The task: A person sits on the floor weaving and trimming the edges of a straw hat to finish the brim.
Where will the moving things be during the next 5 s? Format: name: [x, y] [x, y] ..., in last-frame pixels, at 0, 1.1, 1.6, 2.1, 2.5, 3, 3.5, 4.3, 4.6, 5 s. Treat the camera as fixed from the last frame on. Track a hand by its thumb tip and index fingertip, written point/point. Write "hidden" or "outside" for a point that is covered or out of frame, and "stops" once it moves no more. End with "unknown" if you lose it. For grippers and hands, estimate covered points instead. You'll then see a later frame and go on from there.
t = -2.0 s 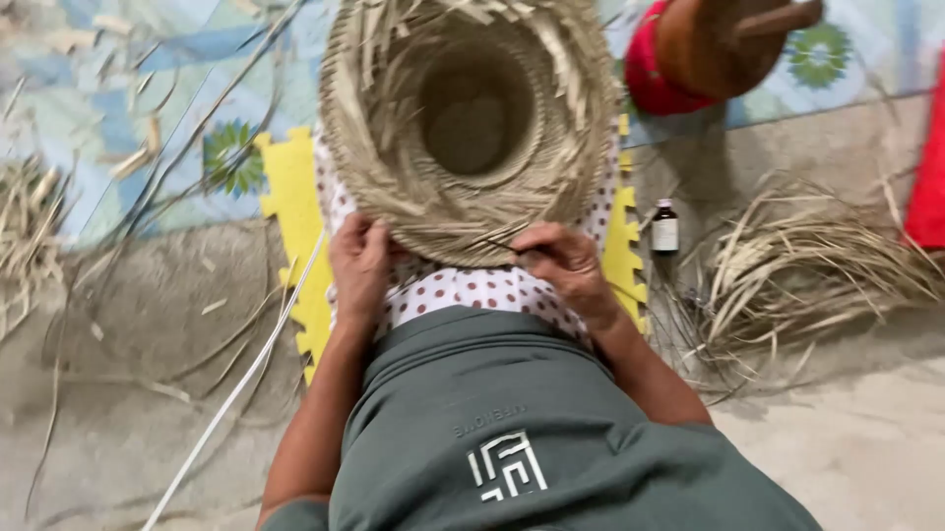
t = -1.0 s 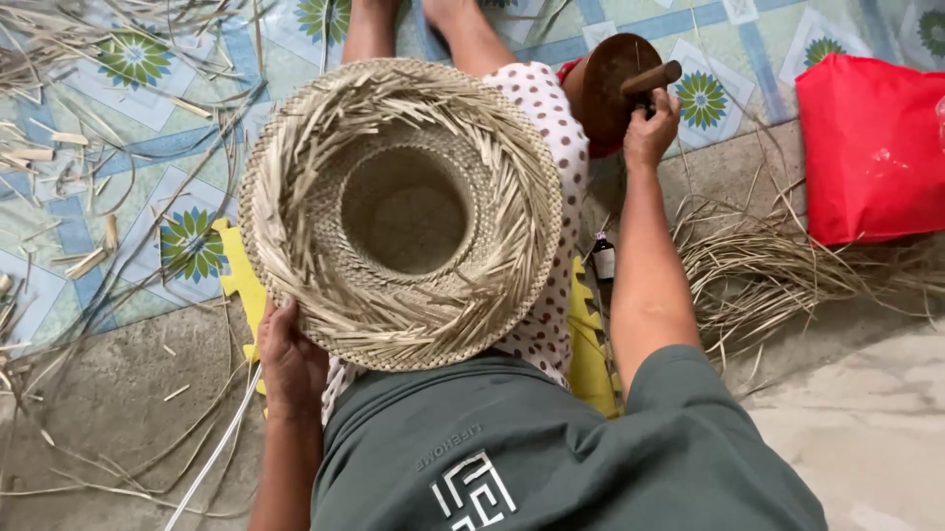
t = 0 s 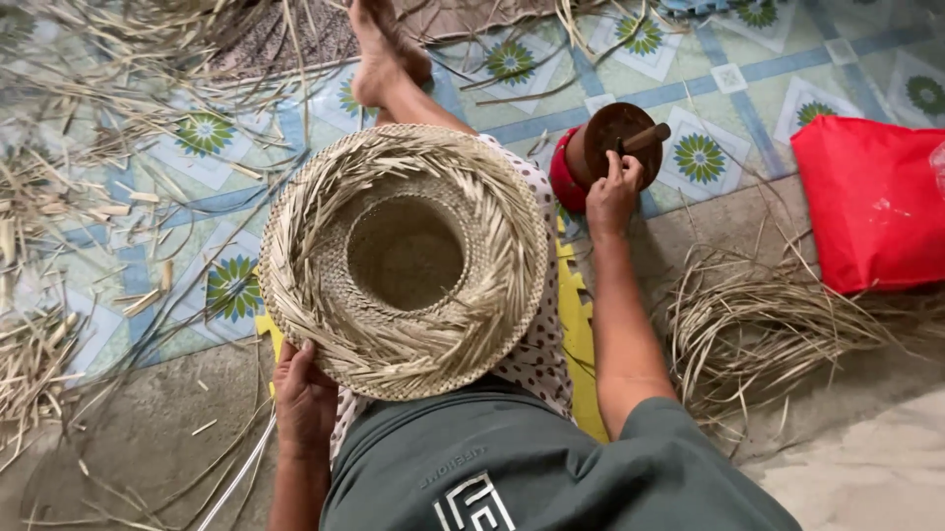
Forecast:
woven straw hat: [403, 261] [386, 252] [377, 254] [398, 238] [372, 248] [409, 253] [418, 245] [404, 241] [389, 244] [402, 239]
small dark metal cutting tool: [619, 146] [639, 119] [559, 160] stops
left hand: [310, 349]/[306, 321] [305, 343]/[304, 331] [287, 342]/[303, 337] [181, 314]/[244, 285] [239, 232]/[260, 237] [300, 401]/[336, 356] [329, 261]/[314, 248] [306, 306]/[285, 286] [397, 281]/[323, 233] [430, 339]/[414, 307]
right hand: [607, 180]/[607, 153] [610, 156]/[617, 137] [536, 226]/[521, 221] [508, 242]/[505, 226] [503, 239]/[495, 217] [523, 234]/[504, 199] [495, 236]/[503, 212] [516, 223]/[514, 208] [453, 212]/[457, 179] [538, 224]/[532, 217]

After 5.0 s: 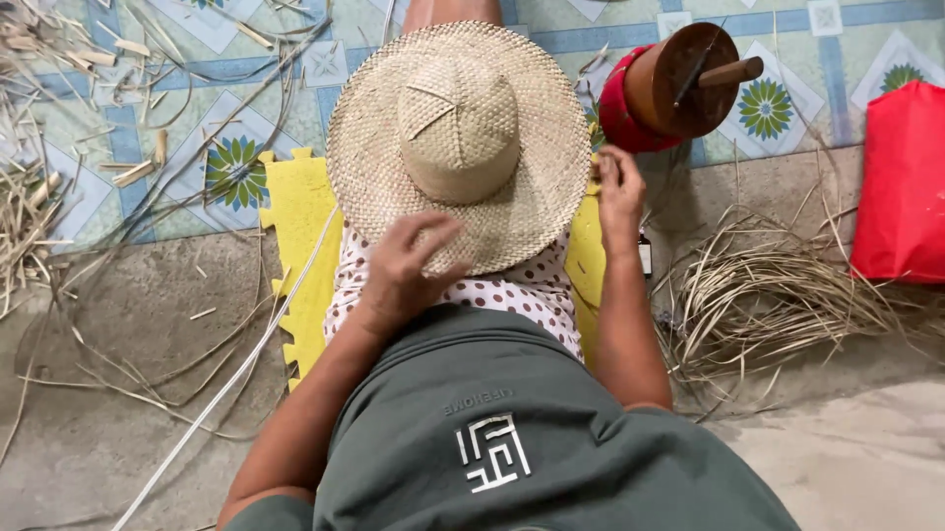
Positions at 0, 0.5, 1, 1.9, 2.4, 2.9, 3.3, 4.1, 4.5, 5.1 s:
woven straw hat: [459, 149] [466, 141] [468, 162] [458, 146] [461, 157] [452, 151] [450, 145] [296, 97] [415, 143] [403, 157]
left hand: [471, 265]/[462, 228] [501, 257]/[501, 250] [452, 110]/[395, 94] [426, 93]/[430, 48] [434, 141]/[420, 94] [401, 234]/[369, 193] [451, 274]/[443, 234] [226, 117]/[233, 101] [328, 156]/[322, 112] [313, 202]/[262, 138]
right hand: [606, 157]/[599, 148] [590, 197]/[578, 190] [472, 118]/[535, 62] [497, 89]/[483, 60] [513, 132]/[511, 85] [613, 183]/[616, 166] [573, 166]/[566, 168] [509, 189]/[502, 172] [467, 205]/[452, 179] [433, 223]/[422, 224]

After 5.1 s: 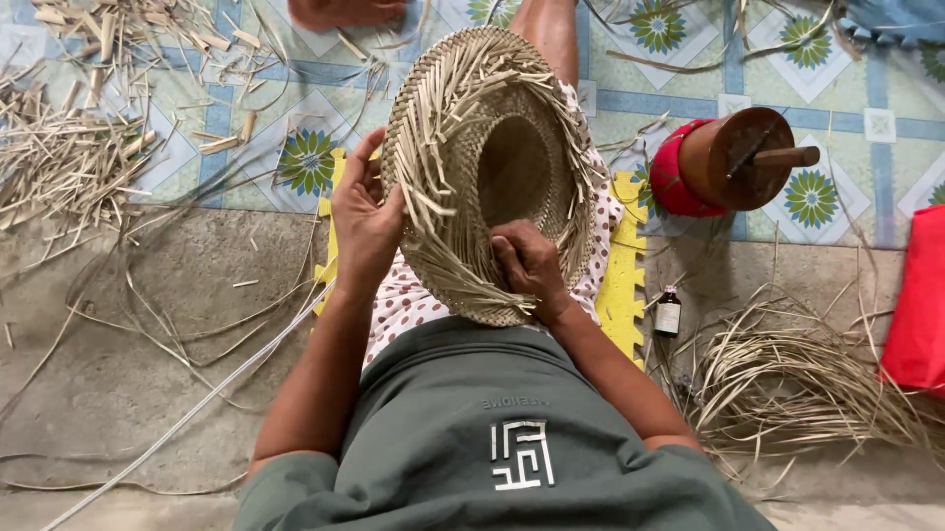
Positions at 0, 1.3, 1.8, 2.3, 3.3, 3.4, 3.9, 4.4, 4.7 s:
woven straw hat: [492, 174] [485, 180] [477, 183] [488, 180] [493, 143] [492, 90] [466, 163] [476, 154] [485, 151]
left hand: [401, 196]/[377, 132] [387, 173]/[381, 142] [380, 203]/[373, 174] [393, 115]/[398, 130] [426, 47]/[440, 47] [415, 26]/[428, 13] [480, 204]/[475, 192] [492, 194]/[490, 190] [499, 201]/[499, 191]
right hand: [497, 239]/[485, 238] [491, 248]/[487, 250] [480, 254]/[479, 255] [482, 249]/[486, 250] [498, 224]/[503, 221] [521, 194]/[527, 175] [574, 222]/[568, 213] [513, 255]/[529, 235] [498, 245]/[506, 270]

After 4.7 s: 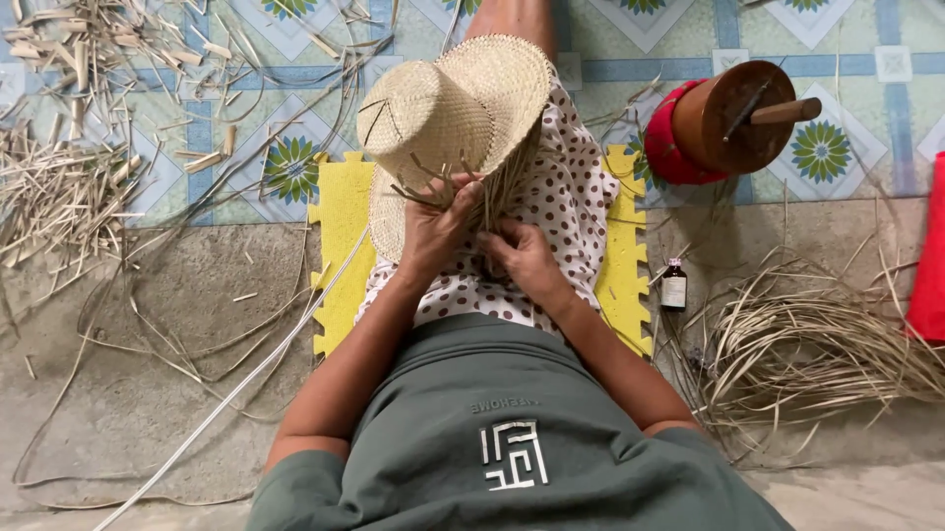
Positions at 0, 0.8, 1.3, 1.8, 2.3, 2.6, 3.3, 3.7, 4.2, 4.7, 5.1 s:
woven straw hat: [453, 137] [425, 133] [422, 136] [422, 141] [439, 100] [473, 109] [472, 138] [465, 142] [455, 151] [449, 147] [452, 161]
left hand: [477, 187]/[477, 176] [425, 165]/[422, 155] [426, 174]/[415, 150] [413, 184]/[426, 145] [435, 139]/[435, 123] [417, 153]/[425, 155] [431, 166]/[398, 127] [419, 129]/[412, 105] [431, 99]/[422, 72] [417, 112]/[430, 77] [476, 4]/[457, 31]
right hand: [479, 234]/[490, 259] [490, 176]/[473, 191] [460, 178]/[451, 174] [434, 215]/[439, 204] [446, 187]/[442, 188] [503, 189]/[513, 170] [499, 188]/[493, 164] [504, 211]/[475, 197] [485, 196]/[475, 164] [477, 187]/[472, 166] [474, 188]/[469, 165]

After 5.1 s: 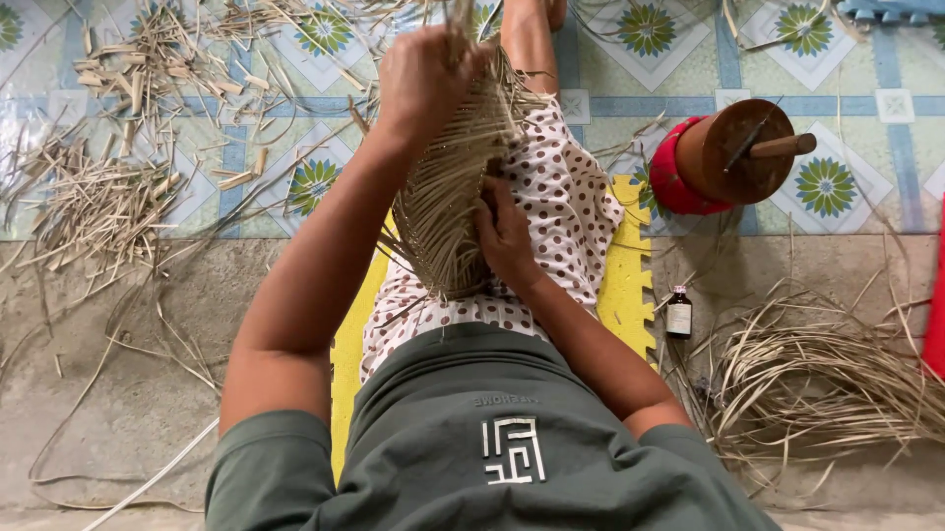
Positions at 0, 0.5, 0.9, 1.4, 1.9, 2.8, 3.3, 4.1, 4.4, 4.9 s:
woven straw hat: [455, 177] [456, 165] [457, 149] [452, 147] [432, 138] [416, 129] [424, 132] [431, 134] [432, 137] [441, 135]
left hand: [481, 39]/[463, 62] outside [411, 280]/[394, 227] [411, 146]/[418, 159] [386, 158]/[397, 159] [376, 159]/[392, 190] [425, 226]/[414, 212] [411, 213]/[407, 211] [415, 214]/[411, 211] [421, 214]/[416, 211]
right hand: [474, 202]/[470, 181] [479, 200]/[468, 190] [480, 171]/[476, 157] [492, 129]/[497, 119] [423, 191]/[425, 176] [413, 200]/[414, 193] [415, 194]/[417, 184] [418, 194]/[420, 183] [416, 190]/[418, 186] [437, 174]/[439, 169]

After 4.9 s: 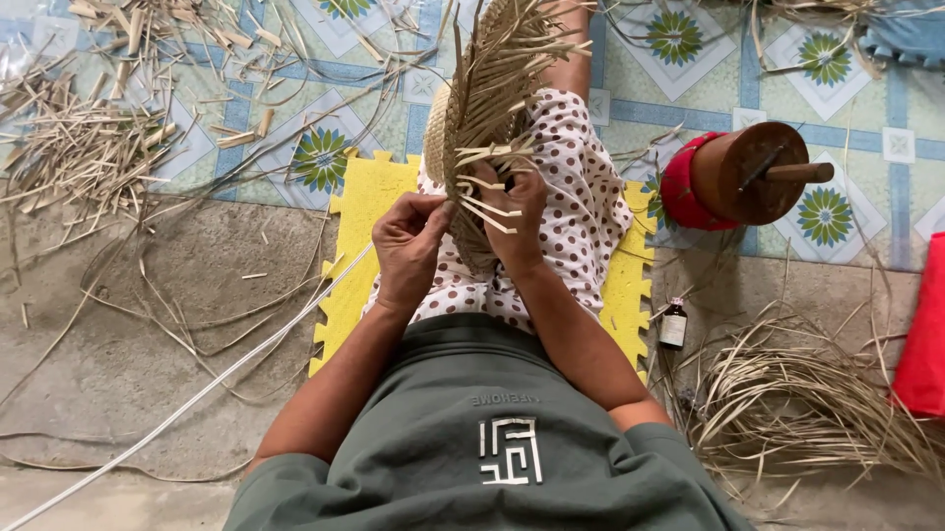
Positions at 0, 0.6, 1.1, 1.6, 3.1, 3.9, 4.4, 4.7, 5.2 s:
woven straw hat: [487, 125] [492, 128] [494, 123] [493, 123] [501, 131] [506, 143] stops
left hand: [455, 204]/[451, 200] [449, 158]/[455, 178] [475, 192]/[464, 191] [476, 202]/[464, 192] [473, 180]/[471, 225] [473, 209]/[462, 260] stops
right hand: [477, 165]/[479, 160] [479, 161]/[477, 161] [473, 173]/[478, 166] [485, 155]/[485, 155] [491, 190]/[490, 183] [488, 229]/[493, 215] [492, 234]/[494, 213] [484, 226]/[488, 224] [502, 205]/[503, 209]

